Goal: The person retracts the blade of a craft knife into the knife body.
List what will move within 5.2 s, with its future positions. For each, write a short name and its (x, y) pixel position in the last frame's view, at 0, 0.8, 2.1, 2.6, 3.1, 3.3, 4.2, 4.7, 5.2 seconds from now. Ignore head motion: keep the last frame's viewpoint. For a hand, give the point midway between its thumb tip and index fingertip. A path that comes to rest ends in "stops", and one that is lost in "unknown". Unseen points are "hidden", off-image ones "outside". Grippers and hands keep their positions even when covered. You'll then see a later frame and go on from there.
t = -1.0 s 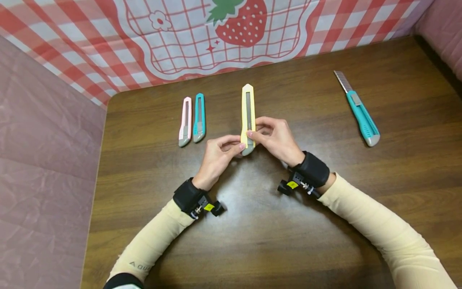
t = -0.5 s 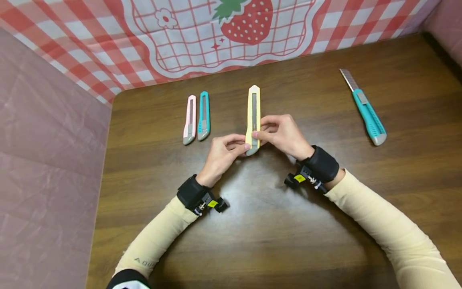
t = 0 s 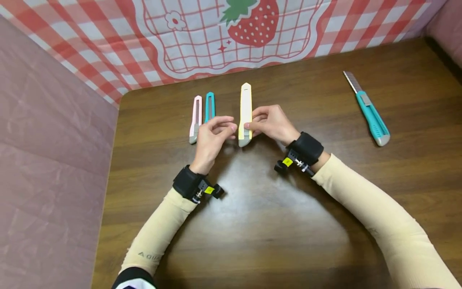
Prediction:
yellow craft knife: (245, 114) (226, 112) stops
large teal craft knife: (373, 117) (373, 117) (373, 117) (373, 117) (373, 117) (373, 117) (365, 119) (306, 123) (274, 126)
left hand: (239, 123) (219, 110) (220, 112) (222, 114) (245, 128) (255, 137) (262, 145) (264, 147) (270, 151)
right hand: (250, 124) (232, 118) (232, 120) (235, 121) (274, 101) (317, 86) (360, 102) (302, 102) (273, 107)

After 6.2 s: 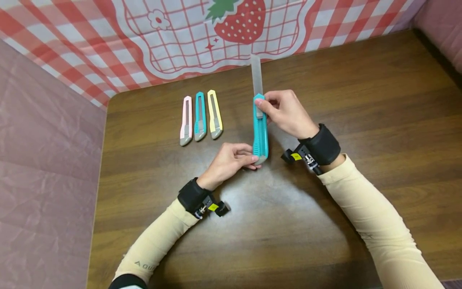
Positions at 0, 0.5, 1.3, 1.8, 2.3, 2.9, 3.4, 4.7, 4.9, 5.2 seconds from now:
large teal craft knife: (261, 128) (259, 124) (259, 123) (260, 123) (260, 123) (260, 121) (261, 122) (258, 120) (258, 116) (258, 114)
left hand: (263, 156) (260, 153) (259, 148) (258, 148) (258, 147) (257, 146) stops

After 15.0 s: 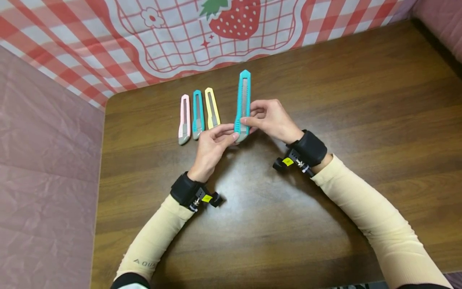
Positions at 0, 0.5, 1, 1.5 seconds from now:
large teal craft knife: (243, 107) (241, 111) (226, 101) hidden
left hand: (242, 131) (233, 127) (233, 126) unknown
right hand: (247, 119) (245, 118) (232, 109) unknown

